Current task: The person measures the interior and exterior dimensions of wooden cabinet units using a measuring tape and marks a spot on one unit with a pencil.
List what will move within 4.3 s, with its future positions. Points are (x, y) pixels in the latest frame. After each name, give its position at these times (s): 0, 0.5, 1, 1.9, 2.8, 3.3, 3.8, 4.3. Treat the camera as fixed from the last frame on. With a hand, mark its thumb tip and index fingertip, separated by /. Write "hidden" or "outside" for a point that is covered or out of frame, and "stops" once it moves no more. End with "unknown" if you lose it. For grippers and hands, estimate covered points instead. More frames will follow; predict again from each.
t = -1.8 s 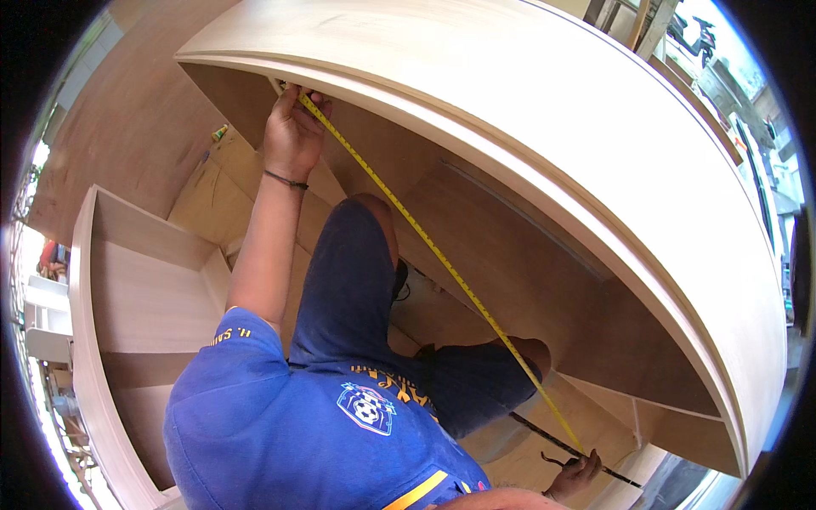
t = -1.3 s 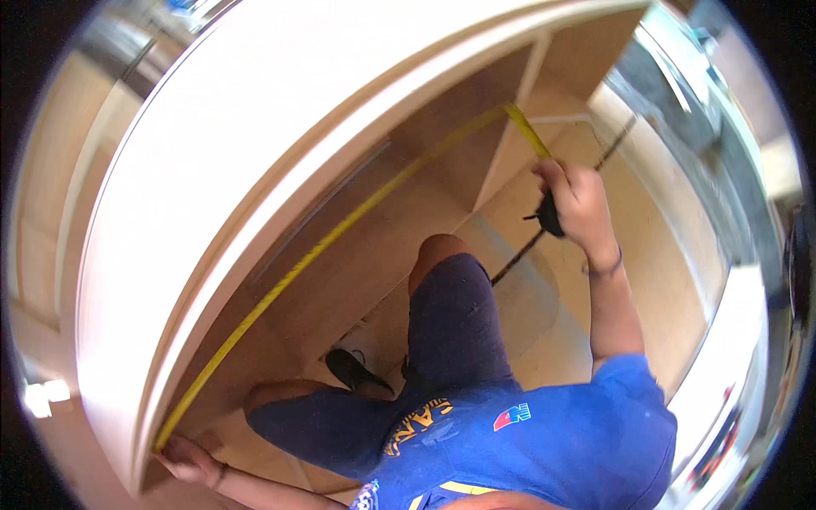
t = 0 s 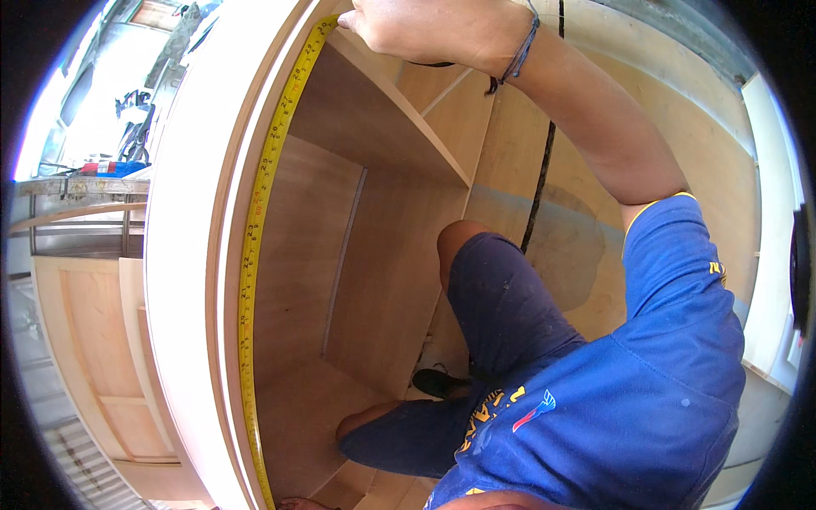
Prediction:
black tape measure with yellow blade: (268, 166) (259, 162) (247, 159) (208, 170) (208, 175) (215, 171) (230, 178) (382, 100)
left hand: (269, 499)/(263, 490) (266, 503)/(261, 493) outside/(265, 503) outside outside outside outside outside
right hand: (361, 15)/(392, 15) (362, 18)/(386, 22) (367, 25)/(389, 35) (370, 28)/(372, 37) (375, 32)/(376, 44) (359, 32)/(360, 41) (339, 45)/(365, 50) (397, 97)/(407, 93)

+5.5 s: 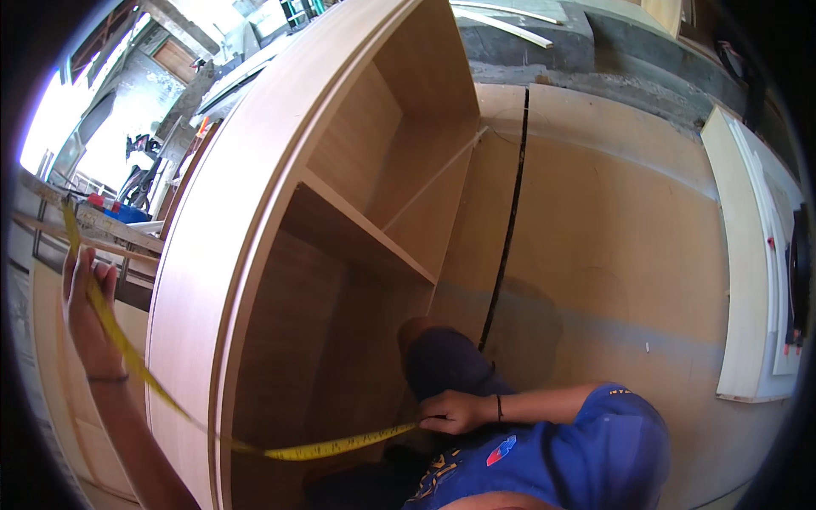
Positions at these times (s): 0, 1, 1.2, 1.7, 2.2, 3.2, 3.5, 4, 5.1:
black tape measure with yellow blade: (414, 425) (359, 206) (324, 199) (320, 234) (324, 247) (314, 256) (314, 259) stops
left hand: (79, 265)/(85, 246) (319, 236)/(293, 157) (340, 253)/(323, 165) (321, 253)/(324, 193) (322, 261)/(320, 205) (300, 268)/(313, 204) (298, 268)/(314, 205) (299, 266)/(313, 203) (305, 268)/(316, 206)
right hand: (425, 428)/(422, 425) (377, 165)/(361, 169) (342, 155)/(322, 160) (401, 105)/(384, 117) (397, 53)/(384, 64) (395, 50)/(380, 56) stops

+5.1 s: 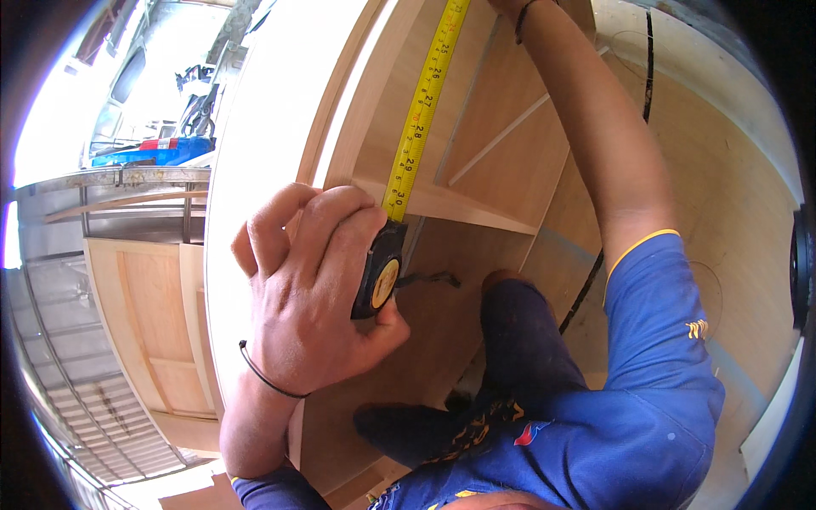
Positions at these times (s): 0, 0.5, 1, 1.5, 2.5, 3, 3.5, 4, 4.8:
black tape measure with yellow blade: (380, 270) (377, 256) (377, 250) (377, 255) (364, 275) (374, 272) (504, 102) (292, 357) (236, 436)
left hand: (365, 304)/(374, 219) (371, 294)/(368, 212) (372, 286)/(366, 206) (368, 287)/(374, 203) (352, 303)/(366, 222) (361, 304)/(374, 222) (400, 277)/(416, 226) (311, 468)/(233, 442) (232, 430)/(219, 434)

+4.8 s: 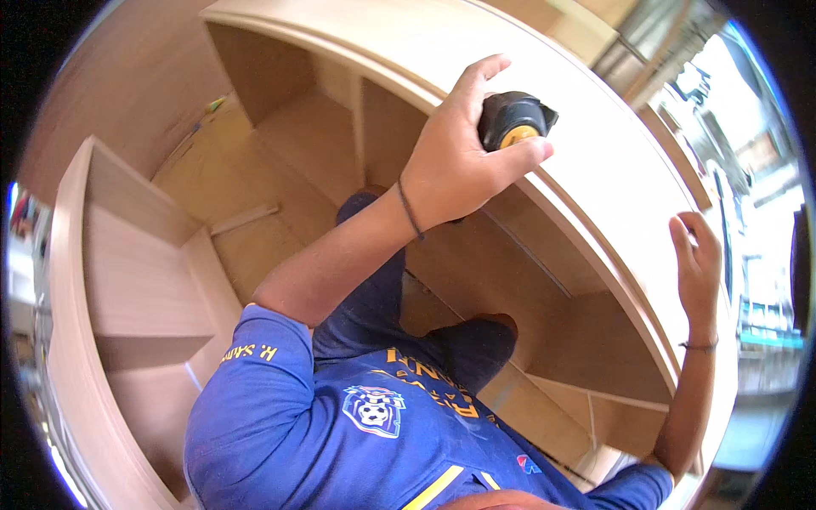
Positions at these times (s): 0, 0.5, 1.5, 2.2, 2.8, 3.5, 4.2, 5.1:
black tape measure with yellow blade: (514, 124) (536, 87) (251, 447) (73, 222) (94, 137) (61, 179) (76, 277) (36, 317)
left hand: (546, 151)/(508, 68) (547, 103)/(525, 63) (218, 396)/(237, 386) (62, 213)/(84, 196) (84, 145)/(97, 129) (54, 193)/(58, 186) (74, 282)/(76, 277) (36, 310)/(37, 311)
right hand: (672, 222)/(671, 227) (690, 292)/(693, 284) (615, 260)/(622, 242) (382, 66)/(375, 63) (249, 13)/(249, 14) (134, 92)/(138, 93) (125, 107)/(124, 107) (72, 213)/(71, 218)

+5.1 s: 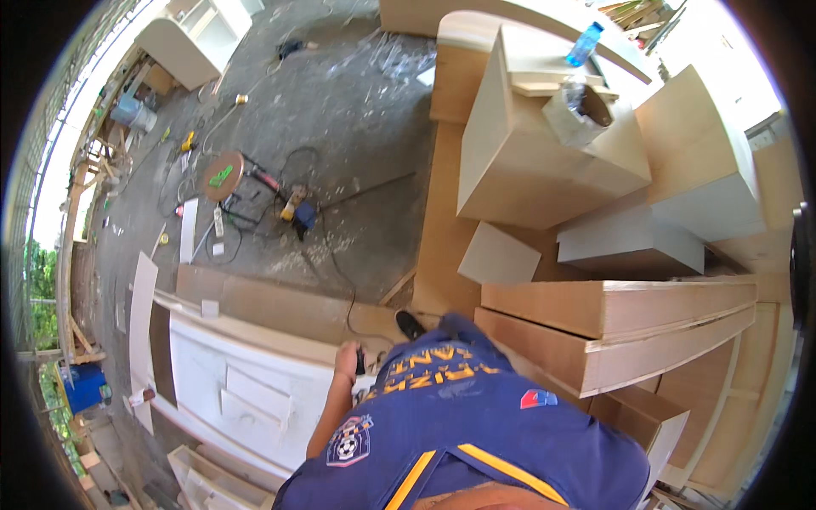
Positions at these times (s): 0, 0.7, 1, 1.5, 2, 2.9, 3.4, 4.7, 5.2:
black tape measure with yellow blade: (360, 361) (302, 269) (279, 185) (263, 83) (282, 37) outside outside outside outside
left hand: (357, 342)/(361, 348) (302, 252)/(301, 258) (299, 222)/(298, 228) (261, 77)/(261, 79) (267, 82)/(265, 87) outside outside outside outside
right hand: (513, 332)/(510, 338) (445, 232)/(447, 236) (396, 114)/(397, 118) (382, 126)/(384, 129) (361, 37)/(361, 41) (354, 24)/(355, 27) outside outside outside

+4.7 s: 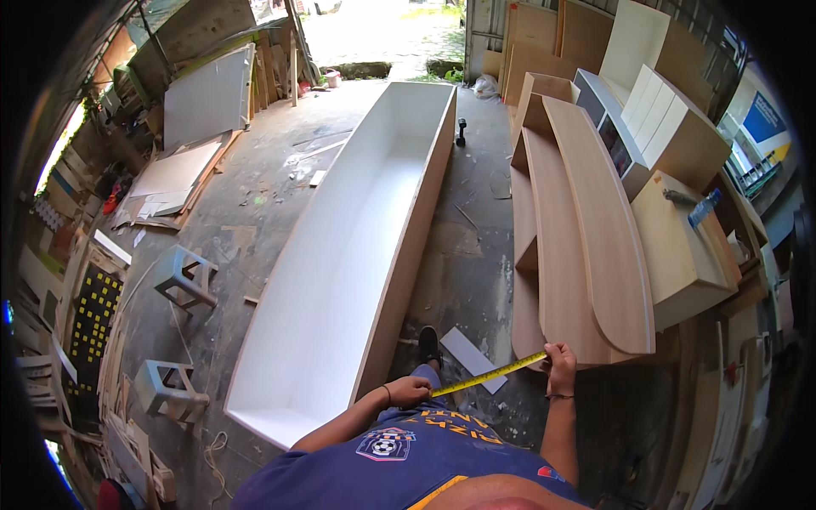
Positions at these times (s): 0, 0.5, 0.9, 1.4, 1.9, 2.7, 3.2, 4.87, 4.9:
black tape measure with yellow blade: (425, 394) (423, 272) (444, 218) (434, 166) (429, 135) (437, 121) (445, 127) (434, 139) (434, 139)
left hand: (431, 392)/(429, 394) (429, 279)/(427, 285) (450, 217)/(444, 227) (438, 160)/(436, 172) (430, 129)/(430, 139) (439, 120)/(441, 126) (443, 123)/(444, 128) (439, 136)/(440, 141) (439, 137)/(439, 141)
right hand: (547, 344)/(549, 347) (555, 220)/(557, 225) (551, 177)/(552, 183) (502, 116)/(503, 119) (465, 98)/(463, 97) (447, 106)/(444, 107) stops

